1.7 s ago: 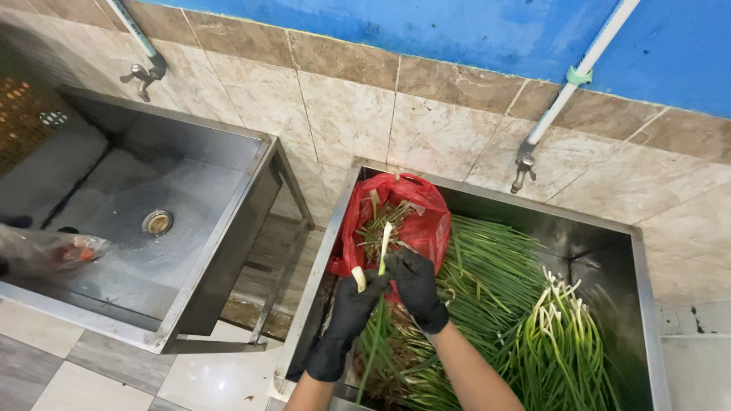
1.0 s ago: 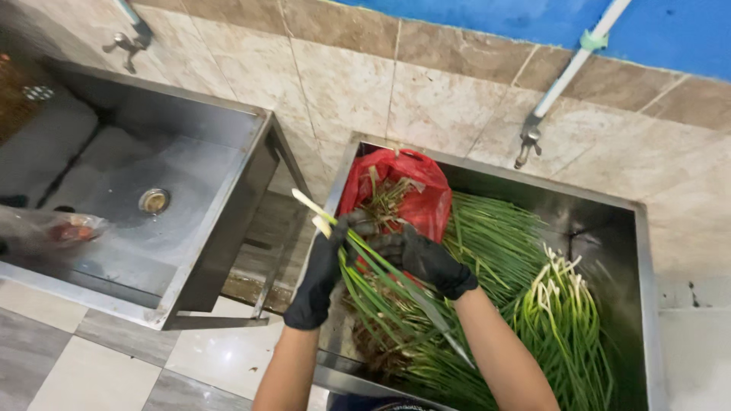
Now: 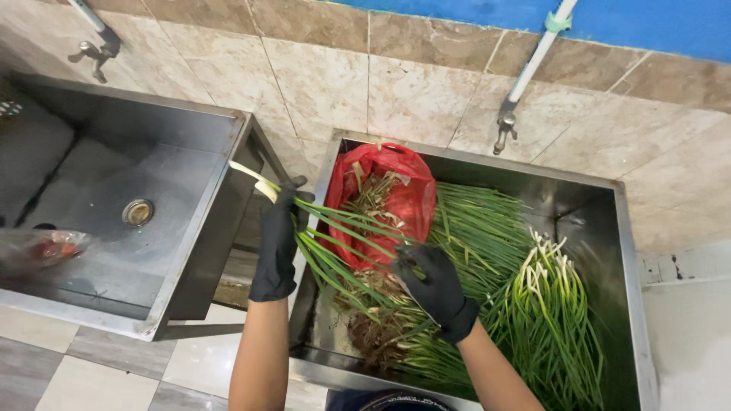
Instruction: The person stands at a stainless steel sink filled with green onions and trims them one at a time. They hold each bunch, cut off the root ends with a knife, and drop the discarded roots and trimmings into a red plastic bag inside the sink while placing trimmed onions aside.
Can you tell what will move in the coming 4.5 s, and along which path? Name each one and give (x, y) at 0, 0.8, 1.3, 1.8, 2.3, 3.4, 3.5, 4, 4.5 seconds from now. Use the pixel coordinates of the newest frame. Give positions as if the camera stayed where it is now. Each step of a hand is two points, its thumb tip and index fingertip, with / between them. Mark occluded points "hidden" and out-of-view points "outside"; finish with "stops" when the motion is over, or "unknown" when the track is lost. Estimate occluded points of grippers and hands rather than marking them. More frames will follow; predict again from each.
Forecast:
green onion with long white stem: (320, 212) (303, 235) (367, 244) (389, 247) (389, 221) (321, 254) (323, 253) (408, 174) (484, 121)
green onion with curved stem: (311, 245) (302, 266) (352, 284) (364, 261) (375, 236) (315, 266) (319, 269) (347, 259) (370, 237)
left hand: (289, 187)/(303, 182) (286, 216)/(298, 227) (362, 229)/(365, 237) (376, 207)/(389, 199) (387, 217)/(396, 217) (320, 244)/(329, 241) (318, 237)/(332, 237) (347, 231)/(362, 226) (390, 234)/(391, 217)
right hand: (394, 273)/(396, 256) (400, 237)/(395, 234) (379, 260)/(372, 238) (432, 276)/(431, 259) (409, 224)/(406, 226) (368, 163)/(366, 142) (376, 170)/(370, 162) (426, 148)/(417, 147) (527, 69)/(510, 71)

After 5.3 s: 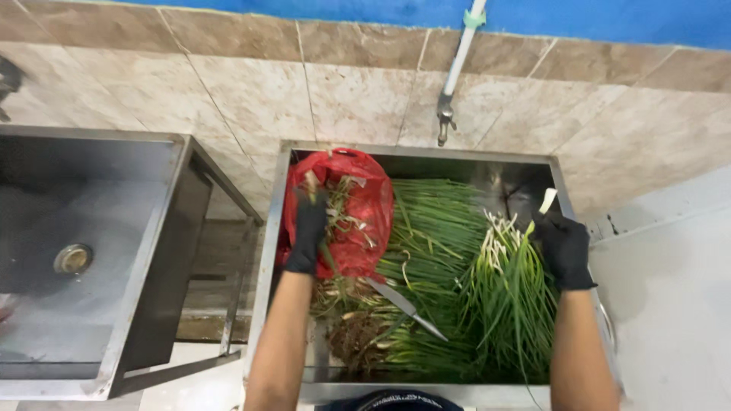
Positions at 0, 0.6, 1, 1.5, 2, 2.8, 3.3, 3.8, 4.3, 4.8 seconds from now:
green onion with curved stem: (320, 234) (349, 237) (331, 215) (319, 209) (315, 207) (338, 239) (329, 245) (322, 264) hidden hidden
left hand: (323, 186)/(304, 177) (340, 208)/(349, 202) (315, 179)/(331, 172) (291, 166)/(308, 155) (288, 165)/(304, 154) (344, 233)/(341, 220) (336, 235)/(344, 232) (316, 248)/(325, 243) (377, 344)/(368, 331) (374, 332)/(358, 318)
right hand: (534, 215)/(536, 221) (361, 247)/(353, 234) (362, 230)/(344, 231) (377, 250)/(359, 251) (385, 254)/(367, 258) (345, 225)/(345, 214) (342, 201)/(341, 212) (342, 206)/(328, 195) (477, 310)/(481, 300) (419, 326)/(421, 319)

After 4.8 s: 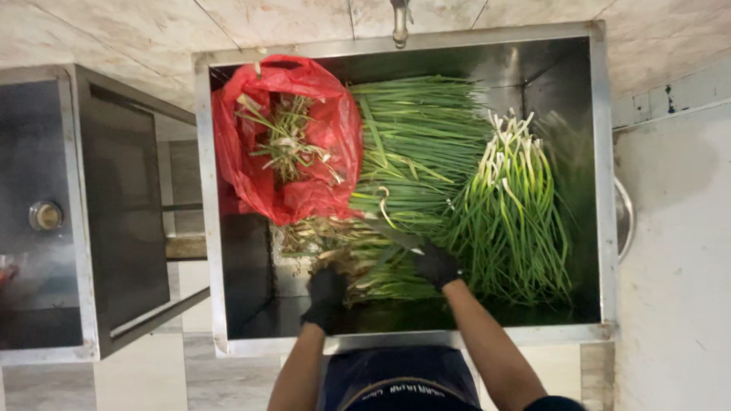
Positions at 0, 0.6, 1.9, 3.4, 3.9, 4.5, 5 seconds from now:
thin green onion: hidden (332, 272) (256, 254) (292, 230) (294, 215) (277, 204) (268, 213)
steel kitchen knife: (402, 239) (424, 248) (251, 236) (379, 218) (339, 266) stops
left hand: (356, 263)/(340, 249) (343, 265)/(343, 257) (290, 233)/(286, 223) (286, 214)/(302, 207) (271, 194)/(290, 179) (275, 198)/(286, 193) (266, 201)/(277, 202)
right hand: (408, 249)/(412, 240) (433, 268)/(438, 258) (284, 247)/(304, 234) (377, 224)/(387, 220) (294, 224)/(292, 216) (281, 219)/(282, 206) (310, 133)/(300, 142)

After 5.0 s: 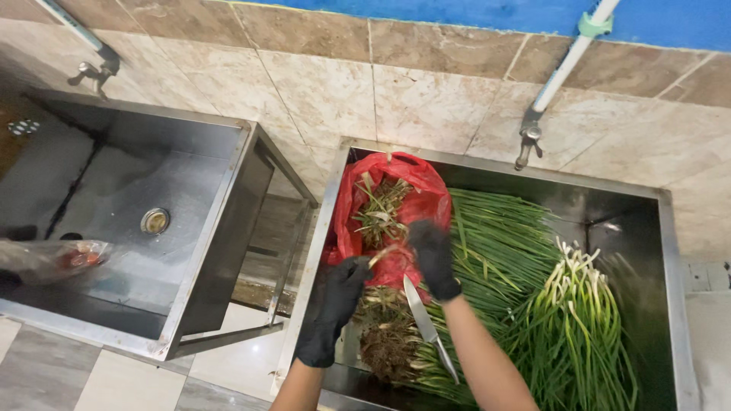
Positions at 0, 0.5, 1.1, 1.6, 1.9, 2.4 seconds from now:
left hand: (364, 263)/(371, 266) (371, 270)/(367, 256) (351, 279)/(352, 270) (367, 274)/(367, 273) (370, 276)/(372, 280) (375, 276)/(379, 281)
right hand: (421, 221)/(411, 225) (370, 259)/(369, 248) (416, 209)/(412, 211) (367, 262)/(369, 266) (379, 256)/(380, 263) (386, 252)/(382, 259)

